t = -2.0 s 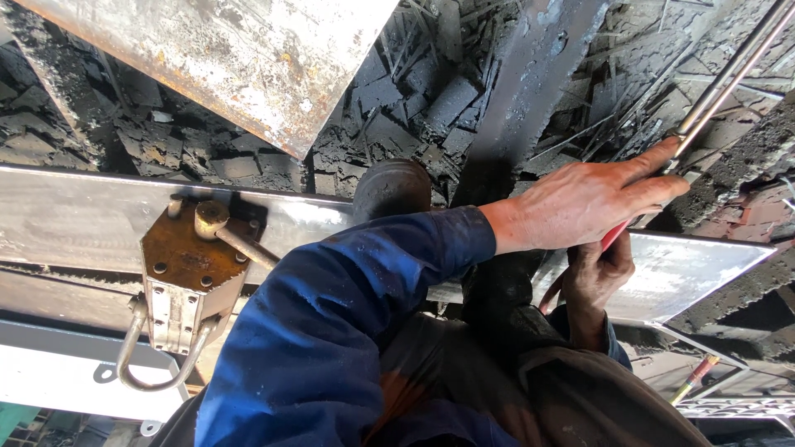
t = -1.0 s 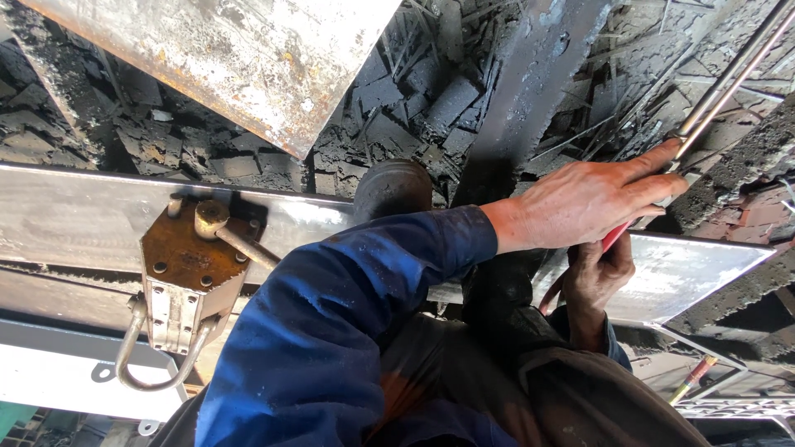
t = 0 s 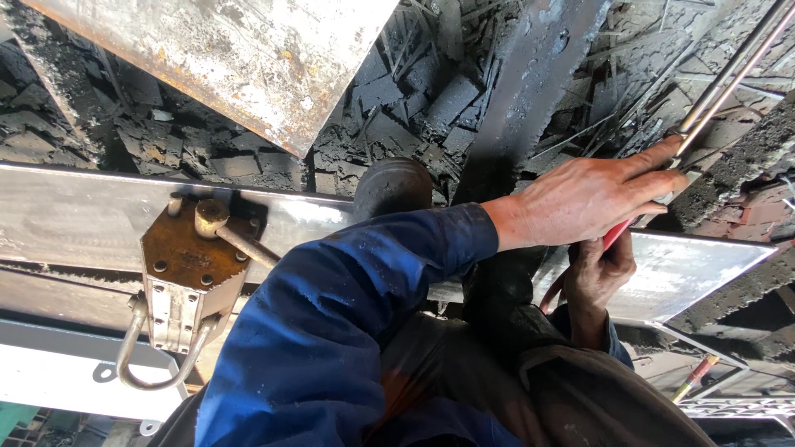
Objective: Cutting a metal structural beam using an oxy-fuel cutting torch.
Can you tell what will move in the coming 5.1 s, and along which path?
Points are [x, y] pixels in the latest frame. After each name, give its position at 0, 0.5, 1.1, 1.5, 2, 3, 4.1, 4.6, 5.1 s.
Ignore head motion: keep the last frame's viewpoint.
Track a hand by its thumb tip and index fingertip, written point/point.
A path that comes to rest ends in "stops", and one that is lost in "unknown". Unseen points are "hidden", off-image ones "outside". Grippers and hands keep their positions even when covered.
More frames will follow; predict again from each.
oxy-fuel cutting torch with red handle: [682, 140] [681, 139] [681, 140] [681, 140] [681, 141] [679, 143] [678, 142] [629, 156] [618, 151]
left hand: [651, 218]/[680, 181] [645, 221]/[679, 181] [607, 220]/[689, 181] [612, 218]/[691, 182] [632, 218]/[684, 185] [652, 223]/[676, 185] [605, 223]/[688, 186] [623, 224]/[650, 196] [626, 219]/[650, 192]
right hand: [595, 231]/[599, 214] [593, 232]/[599, 214] [594, 233]/[598, 218] [593, 234]/[597, 218] [594, 236]/[598, 217] [591, 234]/[595, 219] [589, 234]/[593, 220] [573, 239]/[585, 226] [574, 243]/[591, 229]

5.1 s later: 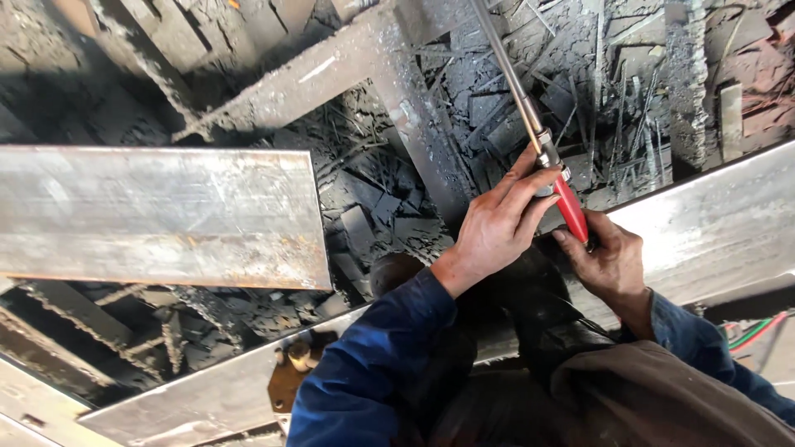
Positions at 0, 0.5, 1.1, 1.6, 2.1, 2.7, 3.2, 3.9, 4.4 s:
oxy-fuel cutting torch with red handle: [542, 143] [550, 141] [556, 149] [560, 154] [564, 158] [562, 158] [563, 159] [561, 159] [562, 151]
left hand: [553, 202]/[555, 172] [563, 199]/[568, 171] [566, 204]/[571, 179] [566, 210]/[574, 181] [572, 212]/[584, 187] [569, 213]/[583, 188] [570, 214]/[581, 190] [565, 216]/[574, 191] [563, 208]/[569, 176]
right hand: [558, 234]/[573, 216] [556, 235]/[573, 219] [547, 240]/[567, 227] [542, 242]/[561, 230] [542, 245]/[560, 234] [541, 244]/[558, 233] [541, 246]/[556, 237] [540, 247]/[557, 235] [541, 238]/[557, 227]

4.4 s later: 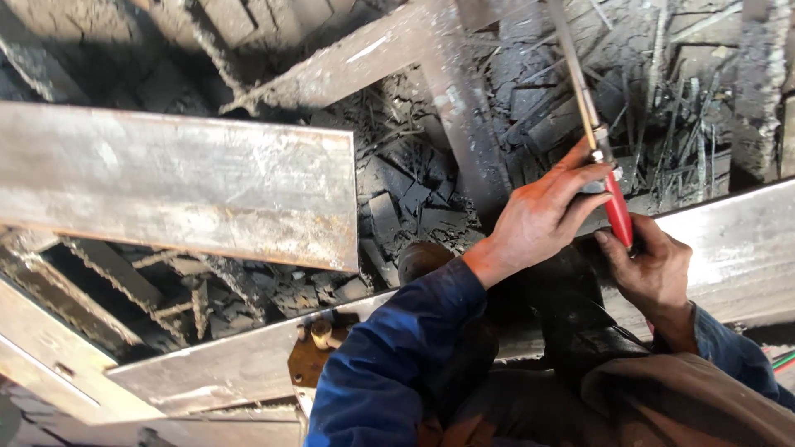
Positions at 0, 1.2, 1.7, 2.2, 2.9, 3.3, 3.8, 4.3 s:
oxy-fuel cutting torch with red handle: [598, 138] [604, 125] [601, 130] [596, 133] [593, 141] [589, 144] [585, 147] [584, 150]
left hand: [603, 201]/[601, 166] [607, 196]/[597, 167] [605, 201]/[599, 165] [603, 203]/[597, 170] [606, 208]/[597, 171] [602, 209]/[594, 173] [599, 212]/[592, 179] [596, 213]/[590, 178]

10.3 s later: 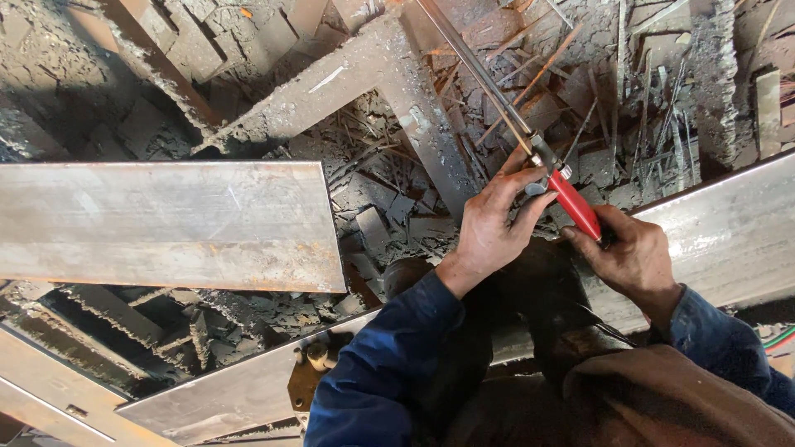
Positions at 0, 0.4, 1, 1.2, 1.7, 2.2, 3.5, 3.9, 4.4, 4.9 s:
oxy-fuel cutting torch with red handle: [537, 145] [539, 147] [537, 147] [538, 147] [538, 148] [537, 148] [551, 147] [603, 159] [637, 160] outside
left hand: [552, 198]/[542, 170] [554, 200]/[541, 171] [552, 200]/[539, 170] [552, 198]/[540, 171] [553, 201]/[542, 172] [550, 198]/[540, 170] [565, 212]/[566, 178] [612, 230]/[622, 191] [611, 270]/[610, 218] [600, 296]/[602, 263]
right hand: [569, 234]/[583, 217] [570, 235]/[585, 216] [568, 235]/[586, 219] [568, 235]/[586, 216] [567, 236]/[584, 220] [569, 235]/[586, 217] [581, 238]/[592, 222] [602, 250]/[601, 244] [637, 257]/[625, 239] [746, 207]/[707, 205]

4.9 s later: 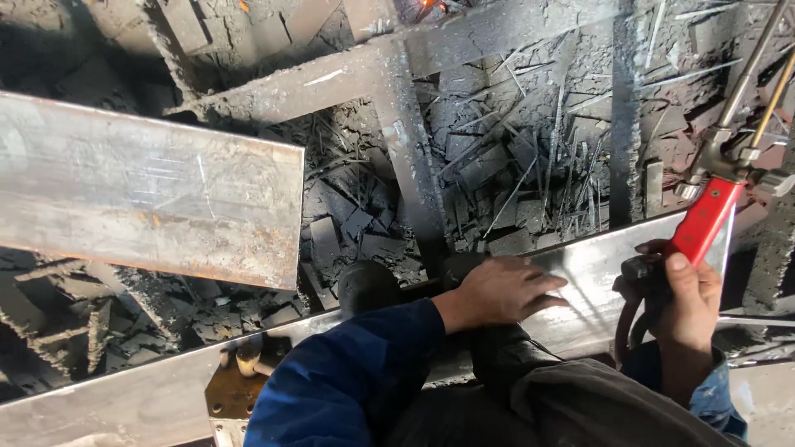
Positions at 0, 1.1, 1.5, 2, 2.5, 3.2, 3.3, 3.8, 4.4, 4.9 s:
oxy-fuel cutting torch with red handle: [730, 147] [634, 184] [634, 177] [630, 173] stops
left hand: [559, 315]/[563, 289] [644, 259]/[655, 219] [624, 259]/[658, 209] [634, 250]/[649, 205] [631, 242]/[641, 202] [630, 235]/[637, 198] [630, 234]/[637, 198] [627, 237]/[637, 198] [629, 236]/[640, 201] [633, 239]/[639, 202]
right hand: [678, 259]/[647, 256] [610, 277]/[607, 276] [614, 268]/[614, 271] [615, 265]/[618, 265] [617, 265]/[620, 268] [611, 259]/[614, 259] stops

